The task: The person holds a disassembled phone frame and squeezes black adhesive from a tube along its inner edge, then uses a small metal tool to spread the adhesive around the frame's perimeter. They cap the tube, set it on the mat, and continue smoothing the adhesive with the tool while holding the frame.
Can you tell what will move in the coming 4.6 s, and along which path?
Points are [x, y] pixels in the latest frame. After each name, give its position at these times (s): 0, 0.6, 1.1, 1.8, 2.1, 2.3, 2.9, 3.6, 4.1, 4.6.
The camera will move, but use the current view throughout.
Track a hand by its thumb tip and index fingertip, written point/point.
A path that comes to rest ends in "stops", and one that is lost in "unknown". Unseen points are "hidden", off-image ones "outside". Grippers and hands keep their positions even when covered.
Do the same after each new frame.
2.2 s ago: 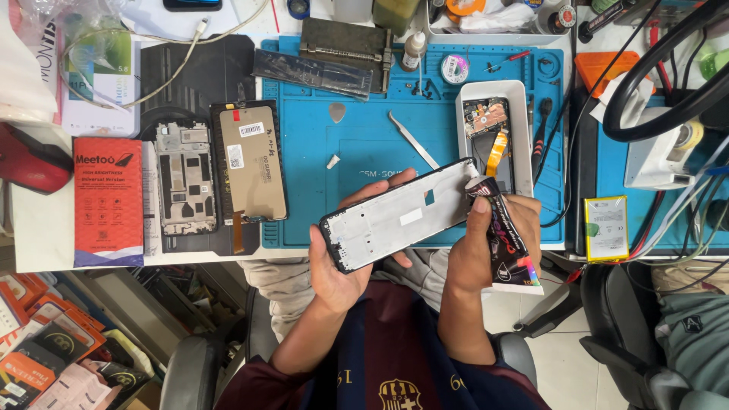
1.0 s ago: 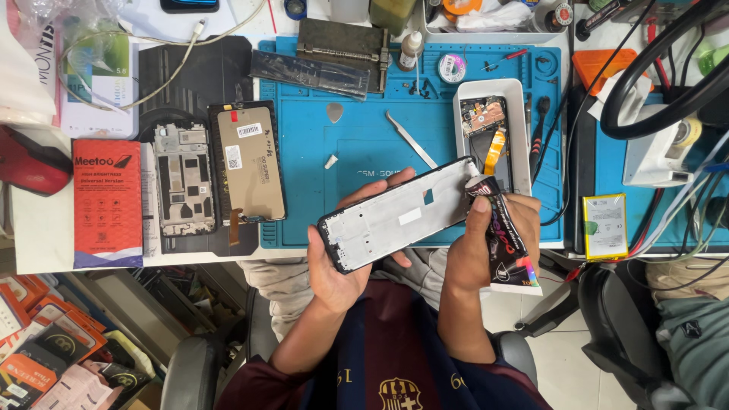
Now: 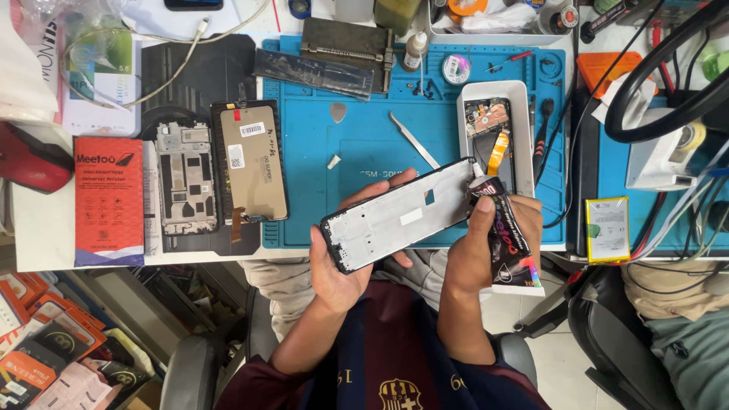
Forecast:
silver phone frame with black rim: [402, 214] [403, 215] [403, 214] [417, 208] [411, 219] [404, 231] [429, 245] [425, 242] stops
black adhesive tube: [507, 235] [508, 236] [509, 237] [534, 187] [528, 184] [507, 185] [494, 257] [477, 252] stops
left hand: [305, 224]/[383, 179] [306, 225]/[386, 180] [308, 224]/[387, 180] [348, 219]/[393, 170] [358, 220]/[416, 199] [357, 214]/[420, 208] [386, 243]/[425, 234] [384, 241]/[420, 225] stops
right hand: [485, 197]/[496, 204] [486, 198]/[495, 206] [488, 199]/[499, 208] [529, 172]/[514, 148] [512, 168]/[502, 147] [486, 177]/[485, 159] [445, 239]/[472, 227] [431, 228]/[453, 220] [431, 224]/[455, 216] [431, 221]/[454, 213]

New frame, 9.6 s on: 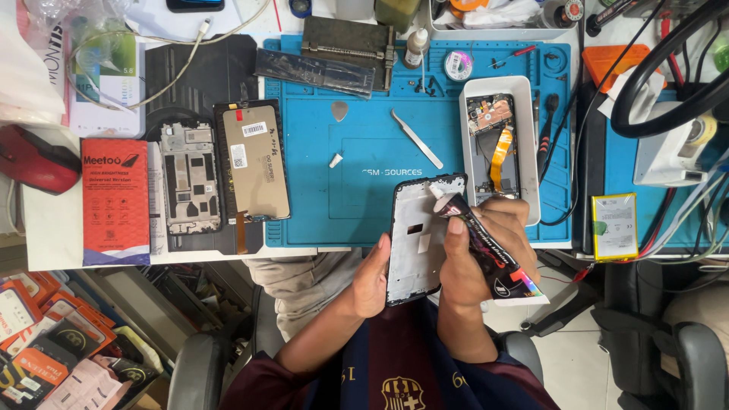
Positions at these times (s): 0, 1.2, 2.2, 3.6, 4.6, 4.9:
right hand: [449, 218]/[469, 212] [455, 215]/[473, 213] [455, 216]/[472, 213] [462, 210]/[472, 210] stops

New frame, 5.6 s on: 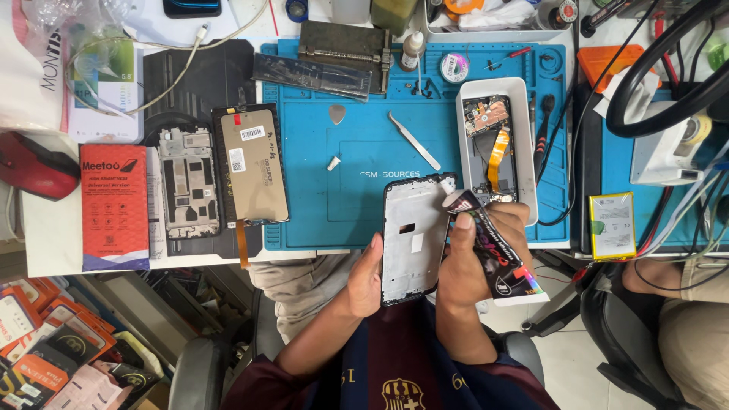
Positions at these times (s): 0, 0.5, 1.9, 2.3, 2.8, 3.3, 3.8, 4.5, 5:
silver phone frame with black rim: [416, 238] [415, 239] [414, 239] [415, 238] [415, 238] [413, 236] [370, 186] [382, 211] [417, 211]
black adhesive tube: [492, 244] [497, 243] [495, 245] [500, 245] [501, 244] [500, 242] [508, 221] [530, 165] [502, 258]
left hand: [376, 235]/[415, 224] [375, 235]/[413, 221] [375, 238]/[418, 224] [375, 236]/[417, 225] [376, 234]/[419, 222] [373, 231]/[422, 219] [339, 209]/[361, 149] [294, 213]/[379, 170] [322, 193]/[410, 143]
right hand: [460, 212]/[471, 217] [466, 212]/[475, 218] [466, 213]/[472, 218] [471, 213]/[479, 220] [471, 213]/[479, 222] [471, 211]/[481, 221] [501, 204]/[499, 190] [527, 149]/[518, 135] [457, 240]/[488, 217]

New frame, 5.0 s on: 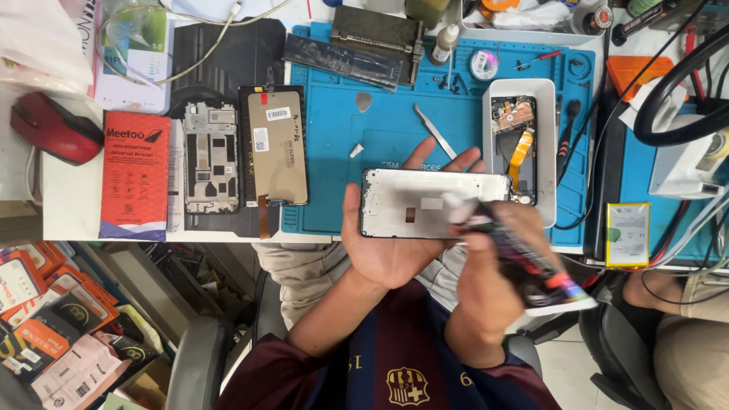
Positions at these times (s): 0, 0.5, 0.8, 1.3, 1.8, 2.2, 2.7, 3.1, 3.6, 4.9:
black adhesive tube: [522, 255] [444, 257] [438, 252] stops
left hand: [343, 179]/[433, 136] [346, 197]/[453, 152] [348, 189]/[454, 157] [351, 193]/[458, 161] [351, 192]/[458, 160] [350, 192]/[453, 160] stops
right hand: [476, 235]/[510, 214] [400, 226]/[428, 221] [397, 225]/[421, 219] [397, 220]/[418, 215] [397, 219]/[417, 216] [399, 221]/[415, 217] [399, 218]/[416, 217] [400, 220]/[416, 216] [396, 225]/[413, 217] [402, 220]/[421, 220]

